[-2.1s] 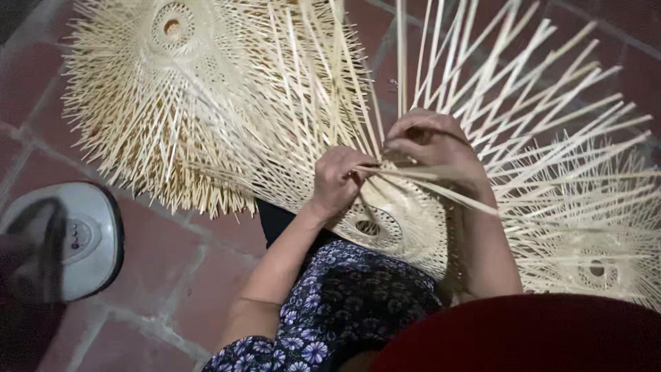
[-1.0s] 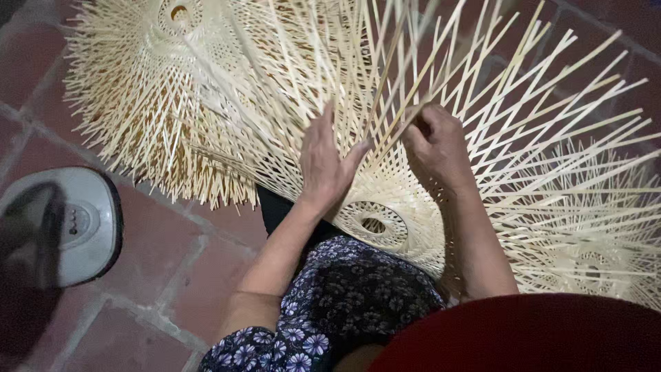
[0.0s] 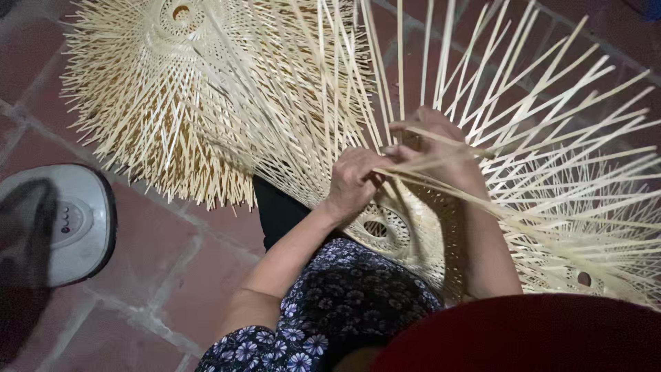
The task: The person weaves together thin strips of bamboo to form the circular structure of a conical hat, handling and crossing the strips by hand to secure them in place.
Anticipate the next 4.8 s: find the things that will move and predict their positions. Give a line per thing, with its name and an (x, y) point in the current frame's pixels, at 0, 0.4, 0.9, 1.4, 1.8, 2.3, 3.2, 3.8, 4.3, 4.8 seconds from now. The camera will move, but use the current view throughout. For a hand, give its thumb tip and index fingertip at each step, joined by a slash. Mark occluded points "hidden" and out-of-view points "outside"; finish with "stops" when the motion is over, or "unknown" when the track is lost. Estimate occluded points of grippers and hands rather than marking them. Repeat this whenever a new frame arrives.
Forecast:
partly woven bamboo hat with long loose strips: (398, 202) (397, 199) (400, 198) (399, 200) (401, 199) (398, 200) (403, 206) (403, 202) (398, 196) (502, 77)
left hand: (398, 165)/(396, 167) (388, 160)/(385, 156) (386, 165)/(384, 160) (389, 164)/(385, 156) (387, 159)/(386, 158) (386, 156)/(382, 141) (401, 181)/(396, 173) (378, 165)/(375, 158) (364, 138)/(351, 123) (427, 43)/(424, 37)
right hand: (391, 134)/(395, 124) (414, 157)/(408, 152) (406, 132)/(403, 123) (401, 133)/(414, 128) (398, 137)/(399, 132) (417, 157)/(411, 151) (371, 152)/(380, 135) (395, 137)/(395, 126) (412, 117)/(415, 120) unknown

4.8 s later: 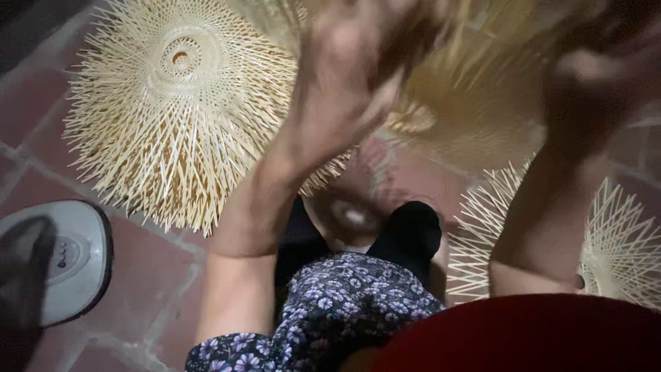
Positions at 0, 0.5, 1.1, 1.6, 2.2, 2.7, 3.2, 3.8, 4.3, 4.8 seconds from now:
partly woven bamboo hat with long loose strips: (454, 83) (383, 199) (384, 202) (391, 202) (378, 202) (372, 204) (370, 205) (371, 202) (362, 198) (374, 200)
left hand: (387, 60)/(384, 56) (370, 166)/(362, 152) (377, 174)/(369, 168) (376, 175)/(376, 173) (371, 177)/(368, 174) (361, 173)/(361, 171) (369, 182)/(365, 178) (359, 176)/(354, 169) (342, 158)/(313, 140) (366, 176)/(351, 162)

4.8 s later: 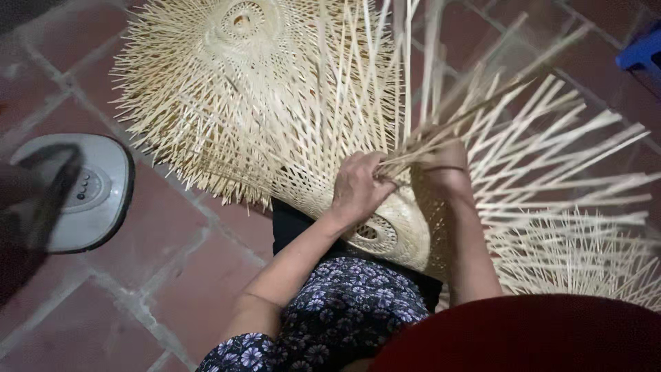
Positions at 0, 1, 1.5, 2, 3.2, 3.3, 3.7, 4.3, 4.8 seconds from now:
left hand: (399, 179)/(387, 161) (393, 171)/(385, 168) (395, 172)/(391, 169) (395, 176)/(394, 173) (407, 184)/(402, 181) (401, 180)/(396, 176) (388, 167)/(382, 161) (383, 164)/(368, 148) (397, 174)/(387, 169)
right hand: (423, 151)/(424, 147) (424, 144)/(426, 127) (412, 146)/(407, 148) (416, 171)/(416, 167) (385, 161)/(394, 150) (390, 164)/(392, 158) (413, 150)/(410, 135) (425, 145)/(426, 148) (420, 144)/(421, 135)

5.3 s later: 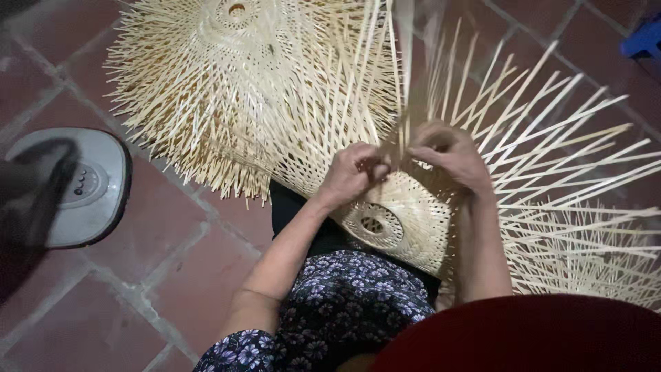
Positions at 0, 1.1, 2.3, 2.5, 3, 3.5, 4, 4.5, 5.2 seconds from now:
left hand: (392, 168)/(389, 162) (399, 175)/(396, 168) (376, 153)/(359, 139) (381, 154)/(372, 143) (397, 171)/(391, 151) (400, 179)/(392, 164) (400, 173)/(399, 162) (393, 166)/(388, 155) (395, 169)/(392, 163)
right hand: (414, 156)/(415, 152) (386, 146)/(393, 135) (429, 128)/(422, 119) (427, 126)/(422, 118) (429, 128)/(434, 120) (426, 134)/(426, 130) (400, 157)/(402, 143) (428, 133)/(425, 116) (396, 137)/(398, 125)

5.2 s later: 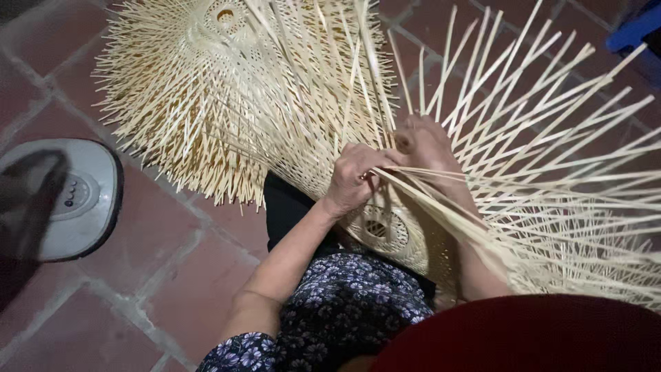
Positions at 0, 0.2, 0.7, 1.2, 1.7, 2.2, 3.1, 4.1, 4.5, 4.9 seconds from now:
left hand: (394, 173)/(391, 168) (388, 163)/(385, 162) (392, 164)/(392, 152) (394, 172)/(387, 165) (394, 174)/(392, 164) (392, 168)/(393, 164) (383, 166)/(379, 158) (385, 171)/(380, 163) (383, 174)/(381, 163) (370, 157)/(370, 151)
right hand: (395, 142)/(396, 131) (411, 158)/(410, 152) (410, 148)/(411, 137) (403, 159)/(406, 150) (414, 153)/(414, 145) (400, 165)/(407, 159) (384, 156)/(383, 145) (379, 138)/(387, 133) (370, 160)/(369, 138) (390, 160)/(391, 152)

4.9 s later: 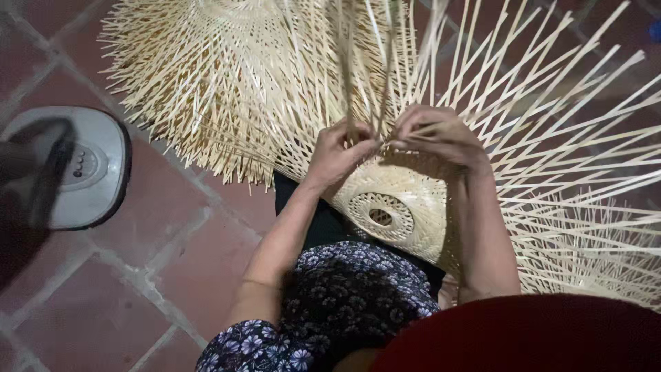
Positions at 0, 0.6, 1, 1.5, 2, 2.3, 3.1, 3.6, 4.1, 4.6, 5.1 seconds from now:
left hand: (378, 145)/(378, 140) (381, 158)/(380, 149) (375, 141)/(370, 132) (367, 144)/(365, 143) (367, 135)/(360, 134) (362, 147)/(359, 145) (374, 145)/(374, 129) (380, 145)/(379, 127) (377, 143)/(381, 134) (376, 143)/(368, 134) (378, 141)/(375, 137)
right hand: (399, 149)/(400, 141) (370, 150)/(366, 128) (410, 147)/(400, 142) (376, 150)/(366, 140) (383, 139)/(385, 135) (367, 135)/(377, 135) (400, 143)/(396, 136) (408, 137)/(406, 130) (385, 121)/(386, 86) (394, 131)/(393, 123) (378, 123)/(384, 104)

